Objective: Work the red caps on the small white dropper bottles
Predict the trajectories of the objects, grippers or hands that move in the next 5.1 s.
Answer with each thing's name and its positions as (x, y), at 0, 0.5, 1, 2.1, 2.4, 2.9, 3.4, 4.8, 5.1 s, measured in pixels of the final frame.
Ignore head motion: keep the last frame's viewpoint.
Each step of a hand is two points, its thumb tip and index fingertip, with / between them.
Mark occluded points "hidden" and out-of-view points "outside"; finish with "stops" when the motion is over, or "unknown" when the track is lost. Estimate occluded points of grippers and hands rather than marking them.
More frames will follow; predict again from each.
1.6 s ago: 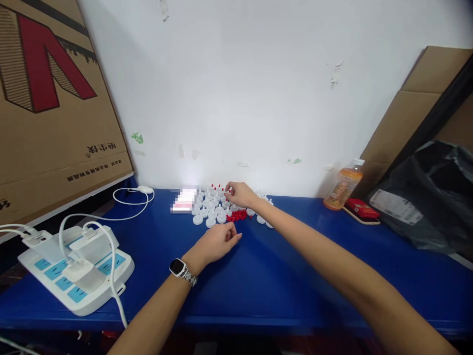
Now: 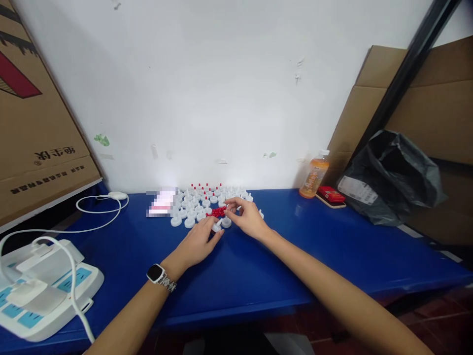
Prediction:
white dropper nozzle: (217, 227) (218, 225) (221, 228) (212, 203) stops
small red cap: hidden (222, 215) (221, 219) (212, 196) stops
left hand: (223, 230)/(222, 226) (224, 230)/(224, 225) (226, 232)/(229, 219) (223, 231)/(218, 238) (223, 230)/(218, 238) (218, 220)/(216, 211) (220, 224)/(217, 221) stops
right hand: (227, 210)/(224, 208) (220, 216)/(222, 218) (219, 216)/(225, 221) (212, 199)/(213, 198) (222, 199)/(223, 198) (217, 213)/(217, 212) (227, 203)/(228, 202) (216, 208)/(218, 214) (215, 212)/(215, 218)

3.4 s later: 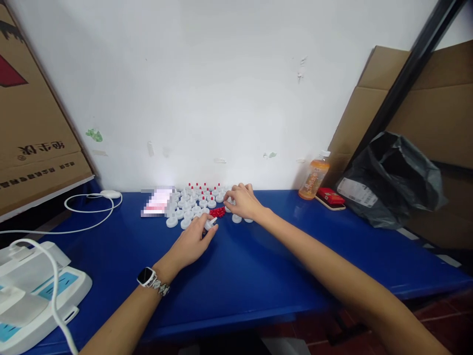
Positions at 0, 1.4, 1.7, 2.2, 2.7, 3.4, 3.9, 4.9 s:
white dropper nozzle: (210, 224) (210, 221) (209, 222) (216, 219) (224, 200) (219, 197) hidden hidden
small red cap: hidden (212, 212) (211, 214) (218, 211) (226, 193) (219, 189) hidden hidden
left hand: (218, 225)/(215, 222) (216, 223)/(215, 222) (215, 224)/(215, 222) (216, 223)/(217, 222) (218, 225)/(216, 222) (220, 228)/(217, 236) (214, 220)/(211, 212) (215, 233)/(209, 231)
right hand: (226, 204)/(227, 203) (214, 209)/(216, 215) (214, 213)/(213, 220) (218, 208)/(222, 209) (225, 198)/(227, 196) (218, 192)/(219, 191) (213, 210)/(212, 214) (220, 216)/(217, 216)

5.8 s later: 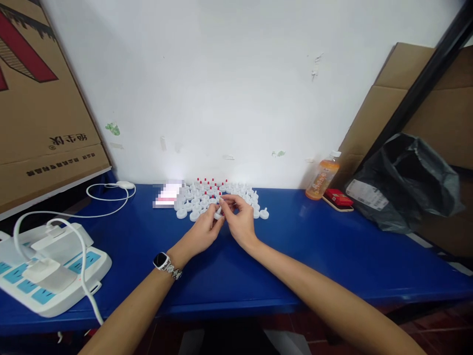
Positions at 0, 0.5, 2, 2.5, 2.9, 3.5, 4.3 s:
white dropper nozzle: (218, 214) (217, 213) (223, 193) hidden hidden hidden hidden
left hand: (226, 217)/(224, 214) (223, 215)/(221, 201) (219, 219)/(216, 221) (218, 216)/(216, 220) (216, 213)/(215, 213) (217, 214)/(216, 217) (213, 207)/(214, 201)
right hand: (223, 201)/(221, 201) (221, 203)/(222, 208) (223, 189)/(222, 189) (231, 183)/(230, 185) (232, 181)/(232, 183) (226, 202)/(232, 198) (216, 201)/(217, 217)

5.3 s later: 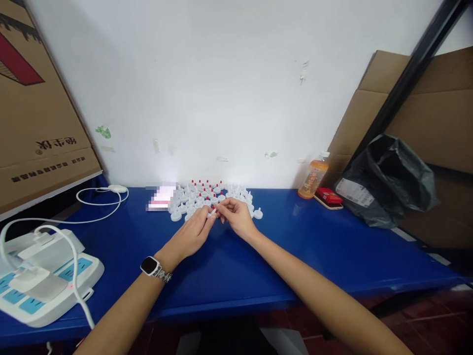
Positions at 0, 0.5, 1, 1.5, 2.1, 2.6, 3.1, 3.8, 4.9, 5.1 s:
white dropper nozzle: (212, 213) (212, 213) (228, 188) (218, 192) hidden hidden hidden hidden hidden hidden
white dropper nozzle: hidden hidden hidden hidden hidden (196, 208) (206, 213) (214, 219) (224, 192) hidden
small red cap: (213, 206) (212, 204) (229, 180) (217, 184) hidden hidden hidden hidden hidden hidden
small red cap: hidden hidden hidden hidden hidden hidden (217, 209) (215, 210) (223, 185) hidden
left hand: (215, 216)/(216, 222) (216, 218)/(215, 221) (212, 213)/(209, 202) (213, 217)/(212, 216) (212, 215)/(211, 212) (204, 208)/(202, 208) (214, 216)/(209, 217) (219, 222)/(217, 221) (223, 223)/(222, 208) (222, 224)/(222, 210)
right hand: (216, 205)/(220, 209) (214, 203)/(218, 213) (228, 180)/(229, 182) (218, 189)/(217, 189) (230, 185)/(230, 189) (209, 225)/(208, 221) (219, 210)/(217, 210) (217, 209)/(218, 213) (225, 189)/(223, 191) (225, 187)/(225, 188)

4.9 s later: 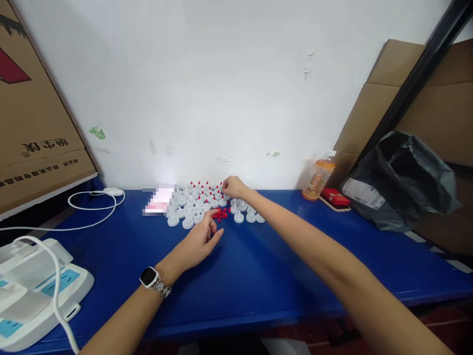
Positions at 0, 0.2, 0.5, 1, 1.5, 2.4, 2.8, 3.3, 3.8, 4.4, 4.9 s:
white dropper nozzle: hidden hidden (234, 209) (217, 224) (212, 226) (213, 224) (213, 223) (214, 223) (211, 220) stops
small red cap: hidden hidden hidden hidden hidden (216, 214) (236, 255) (236, 237) (214, 209) (213, 213) (217, 210)
left hand: (222, 230)/(222, 212) (222, 230)/(221, 215) (222, 230)/(222, 217) (222, 227)/(224, 226) (219, 229)/(218, 230) (220, 229)/(218, 228) (220, 225)/(217, 228) (221, 225)/(216, 230) (218, 222)/(218, 218) (219, 225)/(219, 216) (220, 224)/(212, 200)
right hand: (225, 191)/(223, 193) (226, 190)/(225, 190) (235, 207)/(236, 205) (225, 206)/(225, 213) (229, 198)/(229, 200) (216, 215)/(221, 223) (232, 204)/(229, 217) (239, 239)/(237, 240) (214, 208)/(213, 210) (214, 211)/(217, 217) (215, 210)/(222, 213)

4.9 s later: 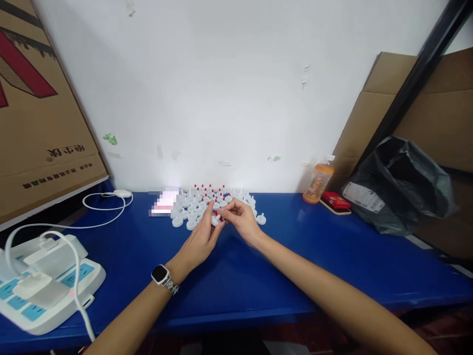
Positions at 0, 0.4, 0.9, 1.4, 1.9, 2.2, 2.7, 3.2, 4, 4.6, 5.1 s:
white dropper nozzle: (216, 219) (230, 186) (222, 192) hidden hidden hidden hidden hidden hidden hidden hidden
white dropper nozzle: hidden hidden hidden (236, 210) (226, 216) (209, 217) (211, 223) (215, 226) (216, 223) (213, 221) (217, 224)
small red cap: (220, 211) (230, 178) (220, 186) hidden hidden hidden hidden hidden hidden hidden hidden
left hand: (222, 224)/(215, 201) (217, 219)/(215, 205) (214, 220)/(215, 224) (219, 224)/(219, 227) (222, 224)/(221, 212) (215, 220)/(215, 219) (216, 227)/(215, 221) (221, 230)/(221, 226) stops
right hand: (217, 211)/(223, 214) (230, 179)/(230, 180) (222, 190)/(220, 191) (236, 205)/(236, 203) (230, 212)/(228, 214) (223, 217)/(219, 217) (223, 226)/(223, 226) (223, 216)/(223, 214) (218, 217)/(222, 226) (215, 220)/(216, 223) (224, 215)/(223, 215)

